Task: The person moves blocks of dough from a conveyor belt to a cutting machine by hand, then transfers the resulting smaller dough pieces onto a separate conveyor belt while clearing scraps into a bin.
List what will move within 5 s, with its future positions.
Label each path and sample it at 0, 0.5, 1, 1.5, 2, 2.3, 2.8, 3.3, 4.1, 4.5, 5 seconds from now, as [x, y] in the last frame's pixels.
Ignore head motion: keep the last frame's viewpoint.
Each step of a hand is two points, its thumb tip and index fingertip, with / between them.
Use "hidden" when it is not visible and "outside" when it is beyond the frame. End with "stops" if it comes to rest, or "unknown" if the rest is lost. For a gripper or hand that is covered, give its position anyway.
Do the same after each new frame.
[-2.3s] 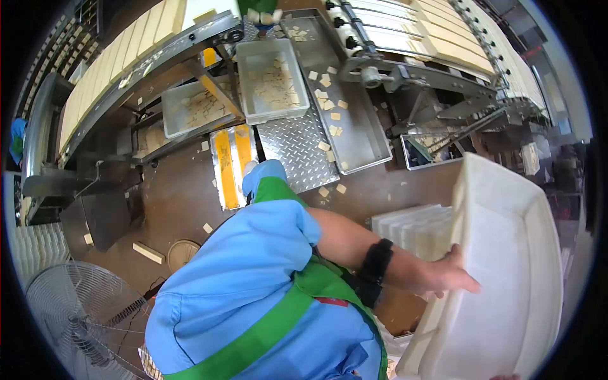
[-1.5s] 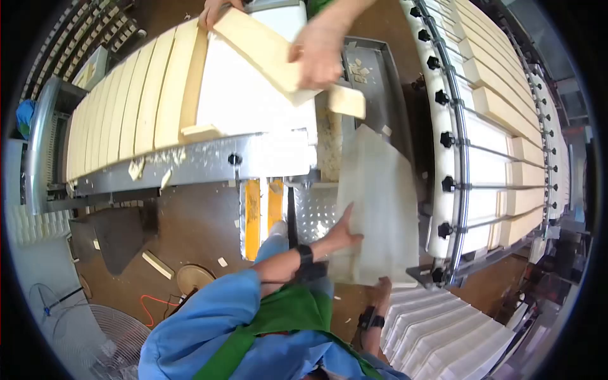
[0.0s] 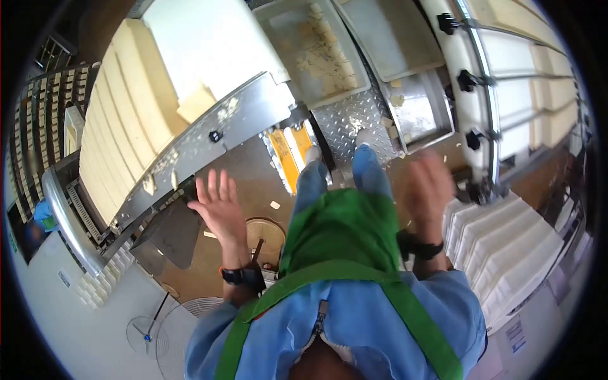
long pale dough block: hidden hidden [167, 68] [167, 68] [167, 68] [167, 68] [167, 68] [173, 58] [197, 35] [205, 15] [527, 36]
left hand: [188, 201]/[199, 177] [179, 165]/[185, 162] [177, 166]/[183, 163] [181, 163]/[189, 158] [182, 159]/[189, 154] [185, 156]/[190, 156] [183, 157]/[173, 174] [165, 115]/[137, 137] [176, 90]/[139, 106] [201, 77]/[150, 77] [509, 63]/outside
right hand: [413, 172]/[413, 154] [490, 132]/[501, 114] [495, 133]/[508, 115] [491, 132]/[503, 115] [490, 133]/[501, 119] [490, 135]/[501, 119] outside [124, 34]/[116, 25] outside outside unknown

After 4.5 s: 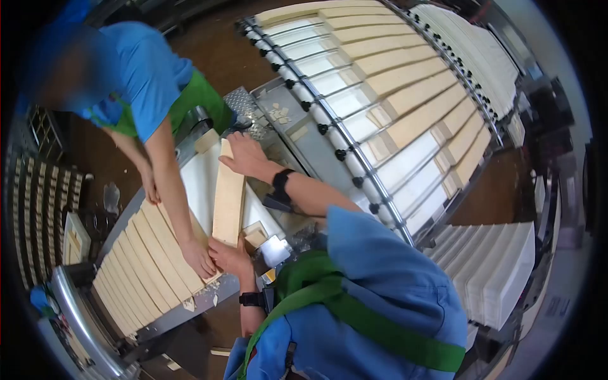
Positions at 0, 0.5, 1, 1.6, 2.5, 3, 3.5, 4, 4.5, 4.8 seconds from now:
long pale dough block: [229, 195] [395, 162] [406, 163] [419, 153] hidden hidden hidden [433, 142] stops
long pale dough block: [166, 255] [166, 255] [166, 255] [166, 255] [193, 224] [202, 220] [227, 199] [289, 184] [422, 191] [422, 187]
left hand: [242, 239]/[210, 237] [383, 200]/[378, 170] [404, 183]/[394, 161] [411, 166]/[399, 144] [222, 264]/[202, 280] [217, 261]/[196, 273] [228, 249]/[199, 251] [271, 233]/[248, 214] [413, 224]/[410, 194] [415, 214]/[406, 188]
right hand: [222, 159]/[230, 139] [441, 135]/[446, 130] [440, 132]/[439, 132] [446, 140]/[451, 135] [216, 189]/[204, 176] [162, 200]/[158, 187] [198, 167]/[203, 149] [313, 142]/[327, 126] [449, 158]/[445, 160] [449, 153]/[449, 153]

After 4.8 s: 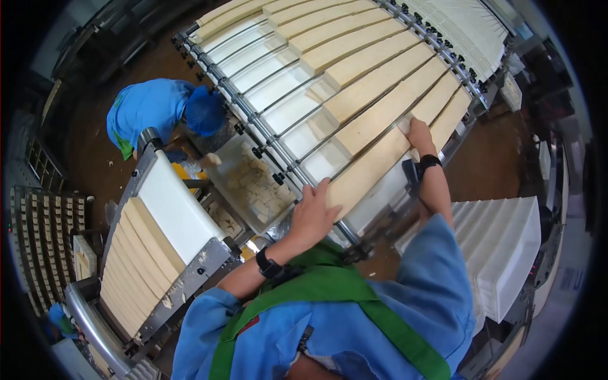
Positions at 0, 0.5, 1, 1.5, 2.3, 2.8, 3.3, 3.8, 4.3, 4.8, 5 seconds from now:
long pale dough block: [369, 171] [376, 163] [385, 154] [351, 139] hidden hidden [385, 156] stops
long pale dough block: [153, 239] [153, 239] [153, 239] [153, 239] [164, 224] [176, 208] [306, 177] [388, 200] [394, 191] [407, 180] [407, 178]
left hand: [338, 208]/[325, 179] [349, 203]/[337, 174] [344, 191]/[339, 160] [214, 226]/[200, 217] [178, 256]/[161, 265] [190, 241]/[164, 242] [270, 223]/[252, 192] [360, 238]/[350, 212] [364, 229]/[353, 206] [371, 212]/[355, 189] [366, 214]/[358, 191]
right hand: [408, 125]/[410, 125] [418, 121]/[418, 120] [343, 191]/[352, 161] [294, 183]/[283, 155] [134, 205]/[132, 194] [154, 181]/[162, 165] [366, 131]/[384, 122] [422, 149]/[422, 156] [431, 143]/[429, 141] [410, 176]/[419, 159] [368, 215]/[378, 185]

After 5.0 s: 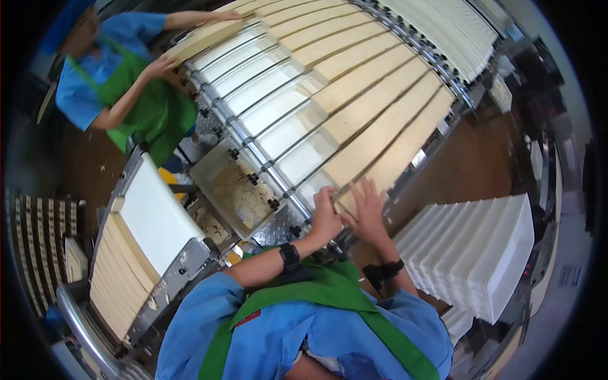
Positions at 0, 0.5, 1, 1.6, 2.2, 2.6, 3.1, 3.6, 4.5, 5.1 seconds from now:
long pale dough block: [380, 173] [366, 172] hidden hidden hidden hidden hidden hidden hidden hidden
long pale dough block: [131, 252] [131, 252] [130, 251] [144, 245] [162, 184] [242, 95] [264, 72] [266, 76] stops
long pale dough block: hidden hidden [129, 267] [129, 267] [129, 267] [129, 267] [129, 267] [129, 267] [136, 253] [158, 226]
small square dough scrap: [337, 204] [214, 192] hidden hidden hidden hidden hidden hidden hidden hidden
small square dough scrap: hidden hidden hidden hidden hidden hidden [219, 96] [171, 155] hidden hidden
left hand: [343, 213]/[333, 190] [215, 196]/[193, 185] [150, 275]/[139, 286] [148, 270]/[134, 277] [160, 224]/[138, 216] [212, 127]/[194, 102] [221, 99]/[210, 84] [173, 163]/[158, 153] [143, 279]/[133, 289] [158, 261]/[139, 255]
right hand: [344, 214]/[352, 183] [302, 191]/[298, 158] [118, 231]/[109, 223] [121, 221]/[116, 205] [159, 154]/[165, 132] [264, 68]/[278, 60] [229, 98]/[235, 78] [234, 110]/[228, 91] [111, 239]/[107, 229] [143, 202]/[149, 187]

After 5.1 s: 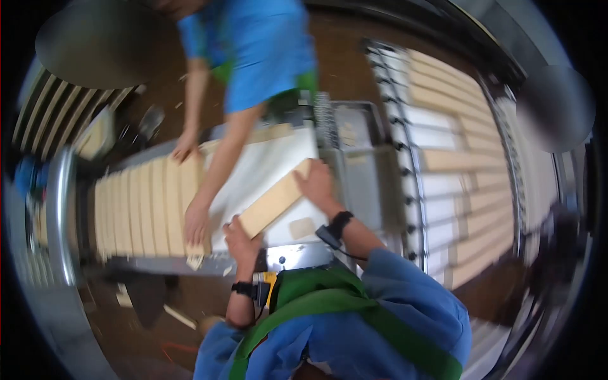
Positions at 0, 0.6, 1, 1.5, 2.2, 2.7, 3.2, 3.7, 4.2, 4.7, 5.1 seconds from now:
long pale dough block: [275, 199] [439, 190] [447, 185] [454, 184] [465, 183] hidden hidden hidden hidden hidden hidden
long pale dough block: hidden hidden hidden hidden hidden [175, 217] [177, 211] [177, 207] [235, 197] [419, 205] [454, 212]
small square dough scrap: hidden hidden hidden [444, 181] [403, 177] hidden hidden hidden hidden hidden hidden
left hand: [259, 236]/[238, 216] [424, 207]/[432, 178] [440, 199]/[441, 174] [445, 189]/[443, 164] [395, 188]/[394, 167] [221, 256]/[209, 256] [192, 243]/[174, 245] [194, 238]/[172, 238] [224, 229]/[205, 211] [371, 221]/[378, 194] [439, 227]/[441, 200]
right hand: [294, 173]/[309, 164] [469, 176]/[471, 177] [460, 173]/[465, 181] [466, 178]/[475, 179] [433, 189]/[444, 174] [257, 208]/[242, 192] [178, 174]/[178, 160] [176, 171]/[181, 154] [254, 170]/[269, 157] [452, 192]/[459, 190] [459, 193]/[464, 198]

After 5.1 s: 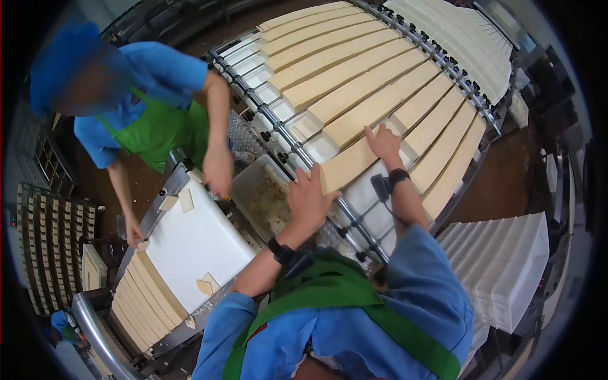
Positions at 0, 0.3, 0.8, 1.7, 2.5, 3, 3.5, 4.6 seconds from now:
long pale dough block: [351, 163] [357, 158] [367, 149] hidden hidden [373, 144] stops
long pale dough block: [152, 297] [152, 297] [152, 297] [152, 297] [169, 272] [191, 257] [324, 194] [381, 179]
left hand: [336, 194]/[317, 166] [340, 185]/[325, 160] [325, 177]/[326, 150] [181, 317]/[174, 327] [177, 306]/[163, 310] [185, 289]/[166, 283] [290, 241]/[275, 215] [332, 210]/[336, 184]
right hand: [367, 128]/[381, 127] [374, 125]/[388, 118] [336, 182]/[341, 156] [165, 277]/[154, 272] [147, 256]/[146, 242] [183, 240]/[185, 220] [378, 153]/[384, 144] [355, 204]/[344, 189]

